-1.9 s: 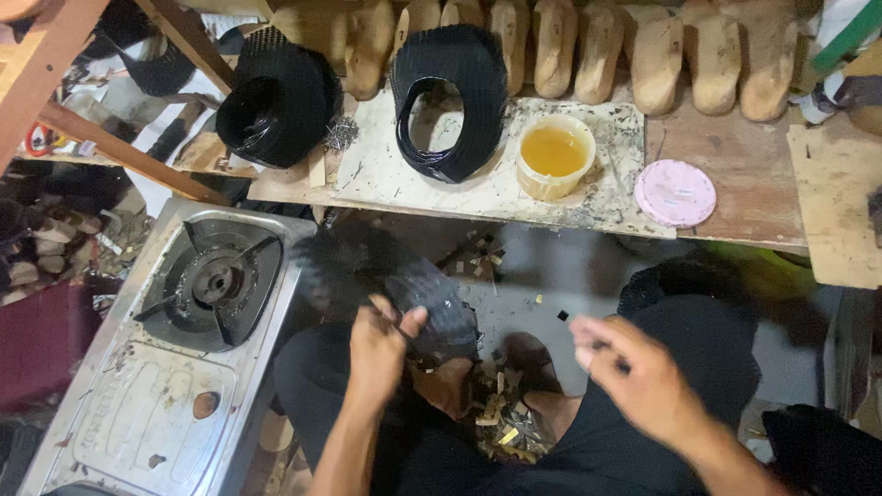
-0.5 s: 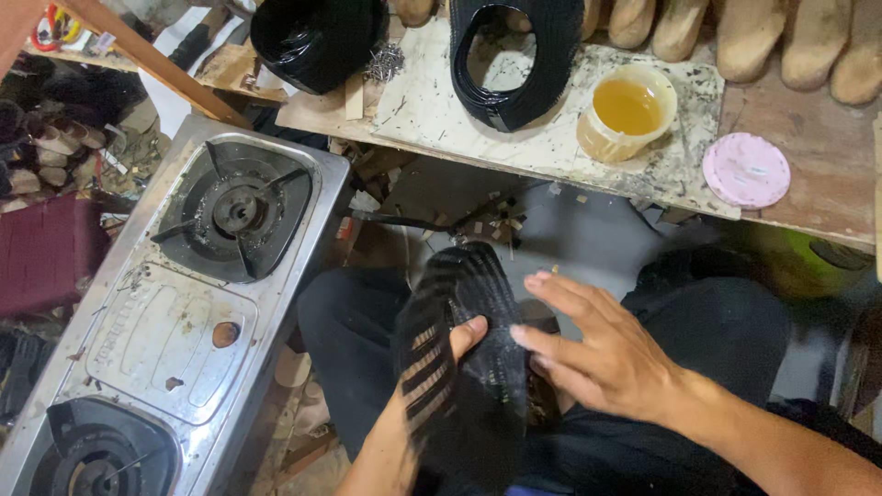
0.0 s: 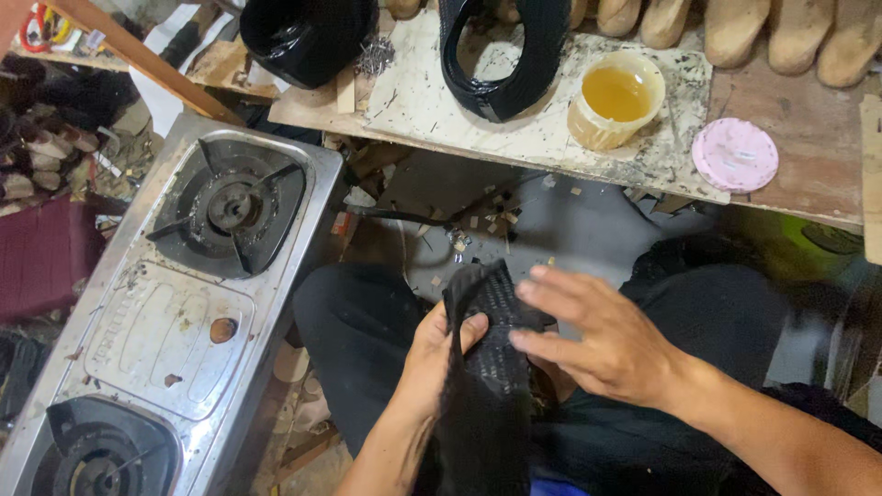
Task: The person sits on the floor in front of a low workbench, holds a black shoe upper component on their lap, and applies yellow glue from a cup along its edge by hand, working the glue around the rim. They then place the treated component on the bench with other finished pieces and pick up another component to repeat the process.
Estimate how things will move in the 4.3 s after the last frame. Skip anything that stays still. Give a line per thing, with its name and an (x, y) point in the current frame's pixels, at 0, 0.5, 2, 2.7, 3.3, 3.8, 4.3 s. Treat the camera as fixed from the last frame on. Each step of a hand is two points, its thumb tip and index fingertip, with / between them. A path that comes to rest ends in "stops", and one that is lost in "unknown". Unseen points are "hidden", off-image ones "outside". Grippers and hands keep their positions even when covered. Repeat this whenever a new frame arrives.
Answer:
black mesh shoe upper: (482, 375) (405, 368) (355, 389) (459, 398) (437, 355) (437, 359) (458, 364)
left hand: (481, 319)/(491, 301) (429, 306)/(442, 299) (452, 315)/(461, 302) (477, 308)/(485, 308) (420, 299)/(408, 267) (433, 287)/(447, 281) (467, 294)/(480, 286)
right hand: (549, 352)/(517, 340) (586, 175)/(627, 105) (611, 254)/(591, 235) (543, 342)/(516, 328) (581, 137)/(598, 86) (574, 213)/(579, 201) (530, 325)/(501, 307)

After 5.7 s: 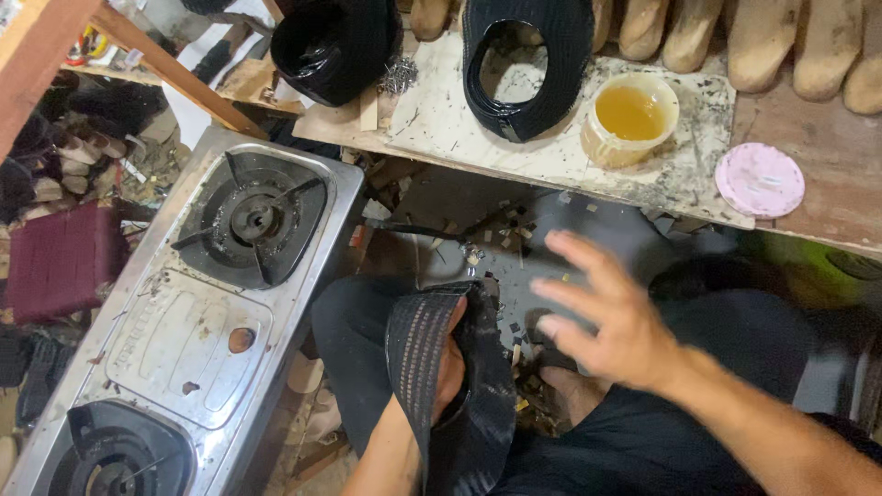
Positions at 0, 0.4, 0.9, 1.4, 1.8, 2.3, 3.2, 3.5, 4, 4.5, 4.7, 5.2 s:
black mesh shoe upper: (448, 386) (474, 394) (455, 391) (445, 384) (447, 386) (462, 385) (462, 388) (456, 383) (455, 401) (439, 396) (441, 391) (470, 411)
left hand: (455, 300)/(459, 292) (461, 321)/(481, 311) (455, 298)/(465, 300) (471, 336)/(482, 347) (465, 339)/(485, 340) (488, 327)/(512, 321) (489, 324)/(516, 317) (472, 323)/(493, 314) (493, 344)/(512, 375) (465, 351)/(480, 377) (466, 349)/(473, 376) (511, 369)/(509, 397)
right hand: (550, 328)/(540, 288) (544, 347)/(515, 318) (554, 356)/(527, 334) (575, 225)/(582, 188) (616, 150)/(638, 117) (559, 358)/(521, 334) (563, 372)/(532, 351) (559, 361)/(532, 352) (575, 286)/(569, 245) (609, 152)/(632, 131) (607, 259)/(599, 244) (557, 362)/(523, 348)

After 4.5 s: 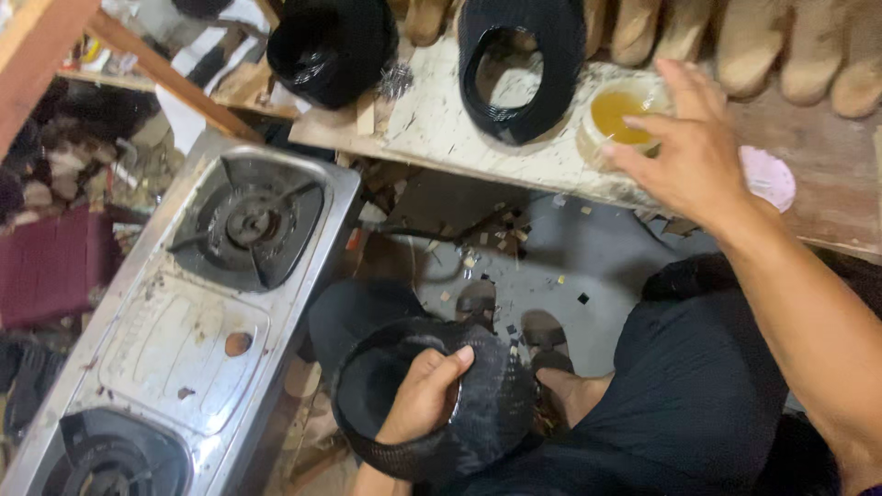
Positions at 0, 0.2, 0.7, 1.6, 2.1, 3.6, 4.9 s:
black mesh shoe upper: (438, 400) (440, 395) (470, 415) (453, 423) (444, 422) (423, 405) (431, 422)
left hand: (463, 354)/(479, 380) (464, 352)/(471, 379) (510, 371)/(508, 400) (502, 370)/(517, 347) (495, 373)/(510, 347) (447, 348)/(465, 340) (467, 364)/(483, 352)
right hand: (603, 156)/(626, 135) (603, 261)/(595, 247) (555, 364)/(522, 350) (553, 371)/(539, 341) (557, 369)/(530, 347) (600, 227)/(613, 224) (549, 378)/(529, 369)

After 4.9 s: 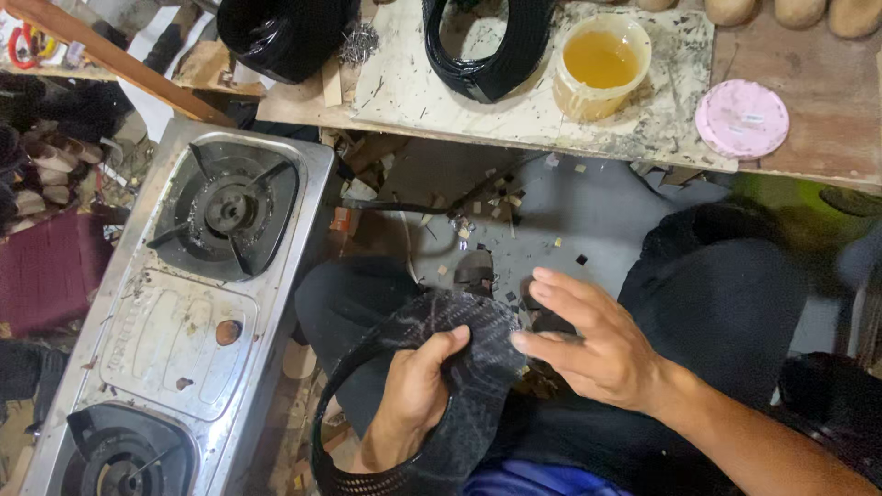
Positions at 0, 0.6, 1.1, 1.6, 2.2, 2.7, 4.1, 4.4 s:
black mesh shoe upper: (427, 391) (424, 373) (433, 360) (455, 356) (468, 373) (459, 365) (449, 362) (453, 359)
left hand: (459, 332)/(475, 319) (401, 314)/(406, 284) (424, 298)/(438, 304) (457, 310)/(472, 304) (477, 342)/(492, 318) (471, 328)/(484, 296) (454, 318)/(457, 322) (460, 313)/(462, 307)
right hand: (540, 340)/(517, 332) (559, 281)/(537, 255) (574, 108)/(597, 48) (547, 276)/(535, 242) (533, 307)/(501, 289) (537, 326)/(507, 315) (586, 122)/(606, 69) (593, 140)/(608, 126)

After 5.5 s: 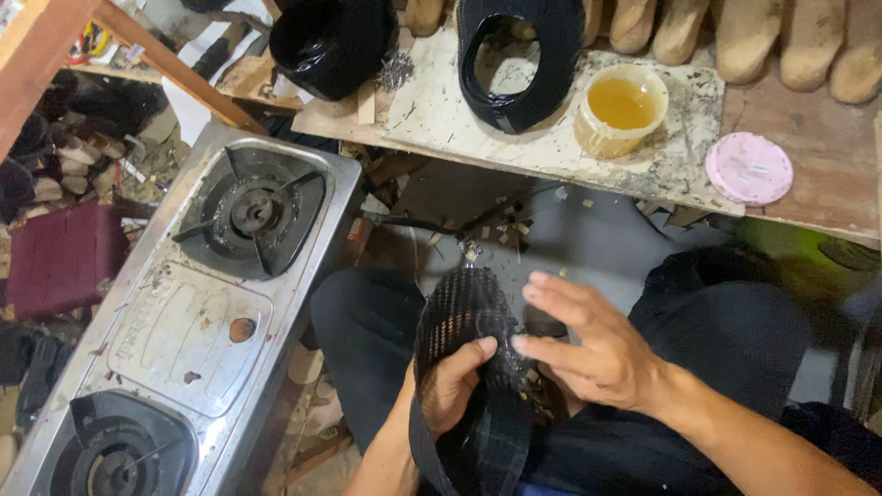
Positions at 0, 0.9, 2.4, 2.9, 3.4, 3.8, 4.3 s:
black mesh shoe upper: (470, 379) (453, 373) (463, 371) (467, 369) (440, 366) (451, 364) (461, 362)
left hand: (485, 346)/(491, 316) (480, 337)/(498, 337) (495, 335)/(485, 366) (485, 327)/(508, 322) (496, 340)/(511, 343) (487, 334)/(499, 330) (497, 335)/(509, 334)
right hand: (542, 351)/(514, 338) (544, 308)/(533, 253) (542, 353)/(522, 324) (546, 370)/(520, 359) (532, 372)/(536, 311) (535, 385)/(506, 357) (548, 363)/(519, 344)

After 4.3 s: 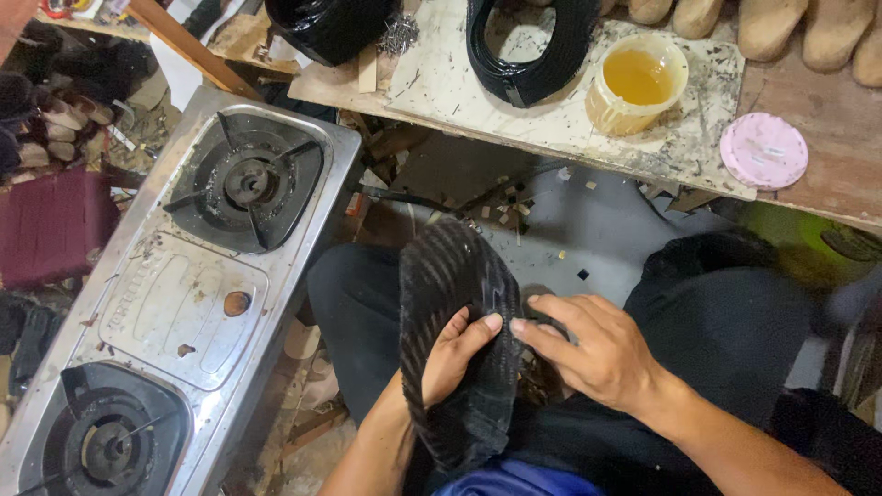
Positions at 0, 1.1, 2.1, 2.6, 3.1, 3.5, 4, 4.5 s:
black mesh shoe upper: (459, 342) (420, 344) (438, 328) (440, 336) (468, 346) (453, 346) (436, 343) (451, 342)
left hand: (496, 315)/(507, 315) (462, 314)/(468, 314) (480, 311)/(497, 307) (480, 317)/(494, 304) (483, 325)/(497, 311) (482, 323)/(495, 312) (468, 321)/(481, 305) (470, 314)/(469, 292)
right hand: (547, 345)/(519, 325) (611, 186)/(623, 143) (527, 357)/(511, 324) (531, 370)/(503, 366) (551, 368)/(525, 355) (612, 183)/(620, 143) (606, 122)/(632, 74) (618, 202)/(620, 192)

